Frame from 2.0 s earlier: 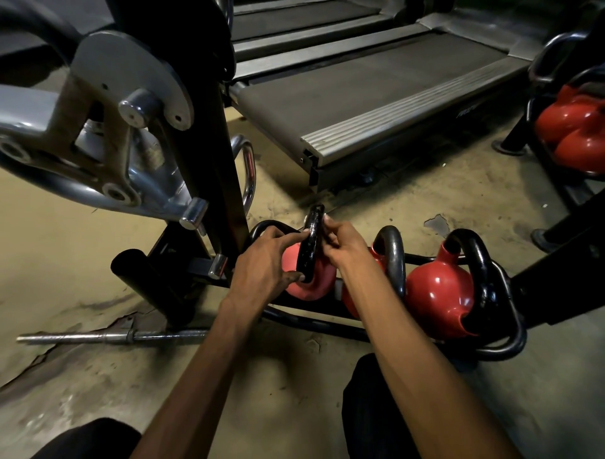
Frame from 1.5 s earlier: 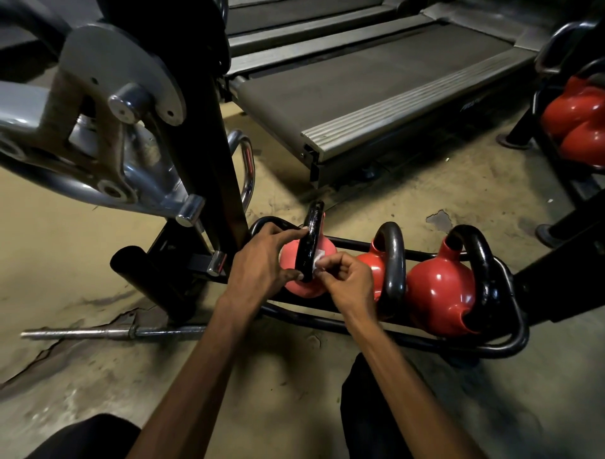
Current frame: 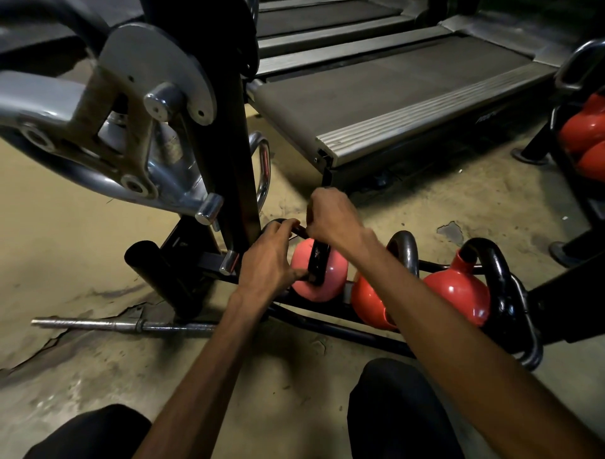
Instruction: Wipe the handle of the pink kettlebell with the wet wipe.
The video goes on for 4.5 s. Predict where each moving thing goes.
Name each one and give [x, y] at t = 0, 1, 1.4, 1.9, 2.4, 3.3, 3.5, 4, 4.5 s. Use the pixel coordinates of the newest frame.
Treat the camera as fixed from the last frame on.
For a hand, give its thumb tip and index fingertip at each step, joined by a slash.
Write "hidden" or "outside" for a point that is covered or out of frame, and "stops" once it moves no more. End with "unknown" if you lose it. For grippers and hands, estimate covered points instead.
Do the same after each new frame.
white wet wipe: hidden [332, 205] [320, 208] [334, 204] [323, 208] [326, 273] [333, 234] [342, 216] [334, 239]
left hand: [314, 274]/[299, 221] [313, 279]/[319, 220] [313, 279]/[319, 221] [313, 281]/[320, 222] [315, 279]/[321, 220] [299, 277]/[325, 221] [312, 281]/[324, 222] [317, 278]/[324, 223] [317, 278]/[324, 222]
right hand: [310, 223]/[314, 215] [340, 206]/[333, 207] [326, 203]/[330, 206] [337, 204]/[338, 205] [325, 205]/[331, 206] [327, 275]/[331, 270] [335, 236]/[337, 237] [334, 224]/[333, 219] [329, 250]/[324, 240]

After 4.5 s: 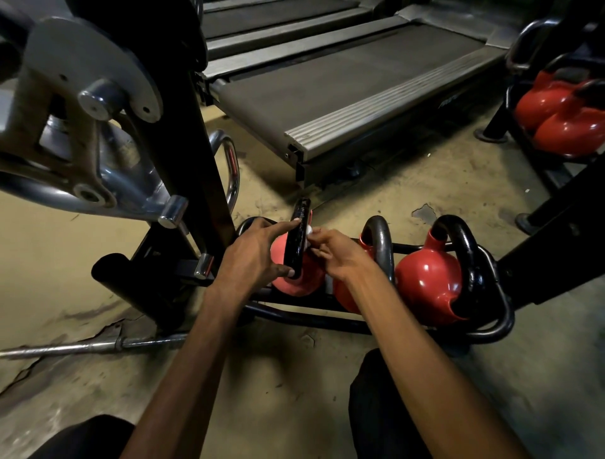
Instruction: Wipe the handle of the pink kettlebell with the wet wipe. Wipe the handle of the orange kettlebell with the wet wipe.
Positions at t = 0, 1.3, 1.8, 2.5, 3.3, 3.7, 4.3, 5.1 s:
white wet wipe: [308, 231] [376, 234] [369, 255] [360, 228] [369, 217] [367, 218] [380, 222] [385, 276]
left hand: [294, 272]/[296, 215] [375, 305]/[377, 260] [369, 306]/[372, 261] [376, 301]/[377, 257] [375, 301]/[377, 257] [376, 302]/[378, 258] [373, 302]/[379, 262] [374, 307]/[385, 241]
right hand: [304, 242]/[299, 233] [381, 235]/[375, 228] [380, 247]/[374, 250] [363, 218]/[369, 219] [371, 212]/[377, 213] [372, 209]/[379, 210] [384, 218]/[387, 216] [380, 285]/[385, 286]

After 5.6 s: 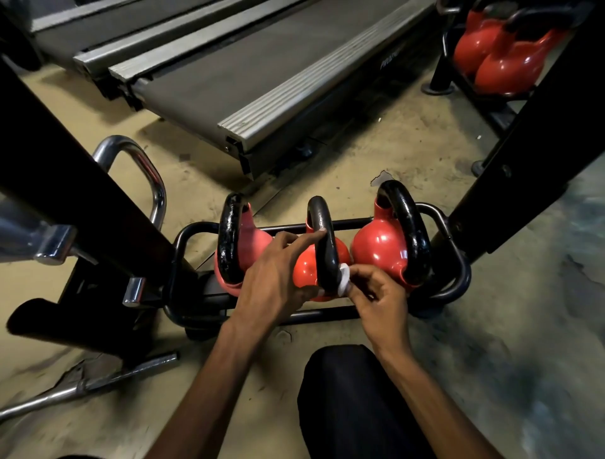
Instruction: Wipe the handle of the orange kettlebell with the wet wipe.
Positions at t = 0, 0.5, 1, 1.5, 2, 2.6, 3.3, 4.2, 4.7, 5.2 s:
white wet wipe: [343, 279] [325, 199] [317, 210] [308, 220] [333, 207] [322, 211] [307, 216] [343, 273] [320, 263] [307, 228]
left hand: [320, 293]/[321, 227] [325, 292]/[322, 227] [323, 288]/[319, 225] [322, 288]/[318, 228] [325, 287]/[318, 227] [326, 289]/[320, 226] [324, 289]/[320, 226] [325, 287]/[318, 225] [324, 288]/[301, 217] [326, 288]/[280, 213]
right hand: [342, 282]/[345, 271] [321, 197]/[323, 205] [303, 195]/[306, 181] [294, 200]/[291, 192] [325, 215]/[327, 210] [324, 217]/[329, 225] [324, 229]/[319, 231] [342, 266]/[338, 255] [324, 261]/[328, 245] [303, 226]/[306, 222]

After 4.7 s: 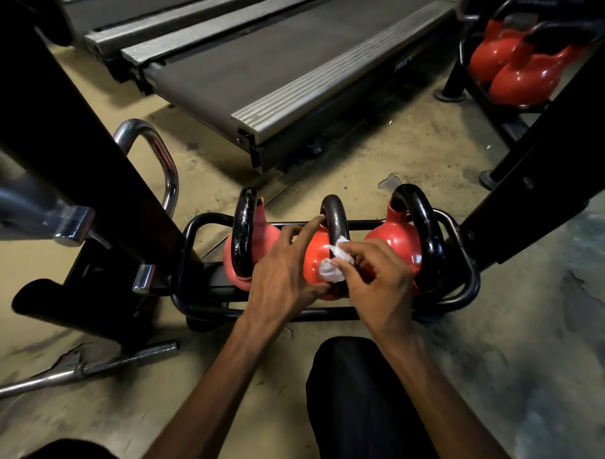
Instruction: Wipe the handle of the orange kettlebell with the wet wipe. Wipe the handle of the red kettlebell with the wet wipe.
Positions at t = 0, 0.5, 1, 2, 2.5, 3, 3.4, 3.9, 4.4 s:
white wet wipe: [335, 262] [322, 226] [317, 206] [339, 222] [337, 276] [348, 284] [323, 269] [354, 268] [417, 209]
left hand: [337, 287]/[318, 214] [339, 288]/[298, 209] [340, 288]/[303, 209] [339, 292]/[314, 206] [320, 287]/[328, 213] [313, 288]/[331, 215] [337, 299]/[334, 213] [338, 299]/[333, 213] [363, 289]/[346, 211]
right hand: [339, 260]/[344, 244] [319, 224]/[321, 220] [315, 201]/[325, 198] [352, 220]/[339, 208] [334, 281]/[333, 278] [355, 281]/[358, 275] [331, 267]/[330, 261] [349, 261]/[338, 249] [436, 196]/[437, 187]

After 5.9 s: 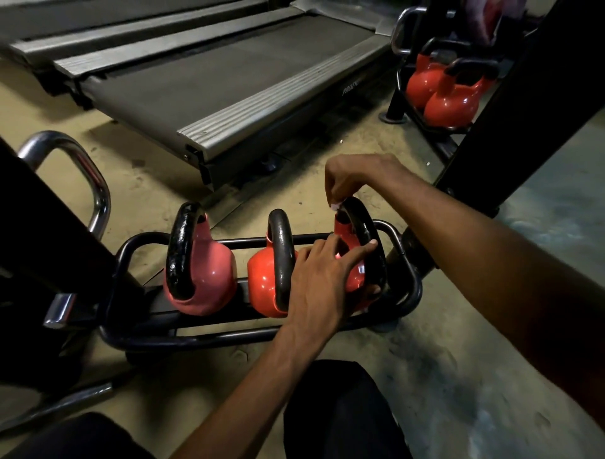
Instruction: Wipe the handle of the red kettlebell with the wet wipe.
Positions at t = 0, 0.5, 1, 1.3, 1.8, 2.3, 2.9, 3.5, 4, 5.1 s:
white wet wipe: [336, 205] [343, 207] [352, 210] [364, 230] [348, 222] [339, 201] [356, 200] [372, 214] [375, 236] [383, 245]
left hand: [374, 285]/[366, 239] [377, 284]/[366, 239] [375, 287]/[366, 238] [375, 287]/[367, 238] [362, 293]/[365, 239] [365, 286]/[368, 237] [374, 286]/[368, 239] [380, 288]/[359, 220] [366, 290]/[359, 214] [376, 290]/[369, 216]

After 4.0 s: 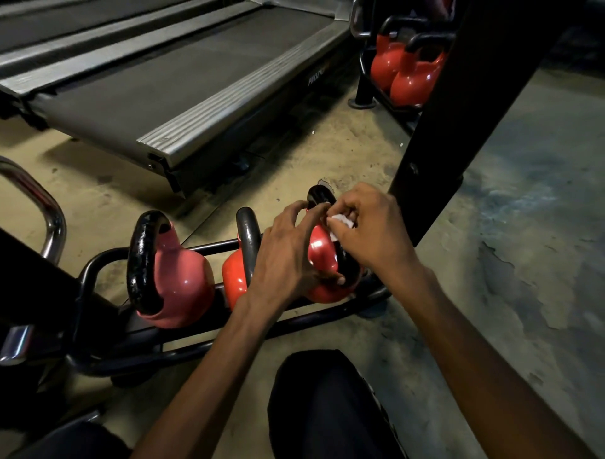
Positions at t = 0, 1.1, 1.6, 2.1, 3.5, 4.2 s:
white wet wipe: [342, 221] [353, 230] [314, 209] [315, 209] [353, 277] [349, 273]
right hand: [329, 219]/[331, 217] [357, 229]/[356, 223] [329, 211]/[323, 213] [328, 221]/[325, 227] [350, 278]/[354, 269] [348, 272]/[360, 261]

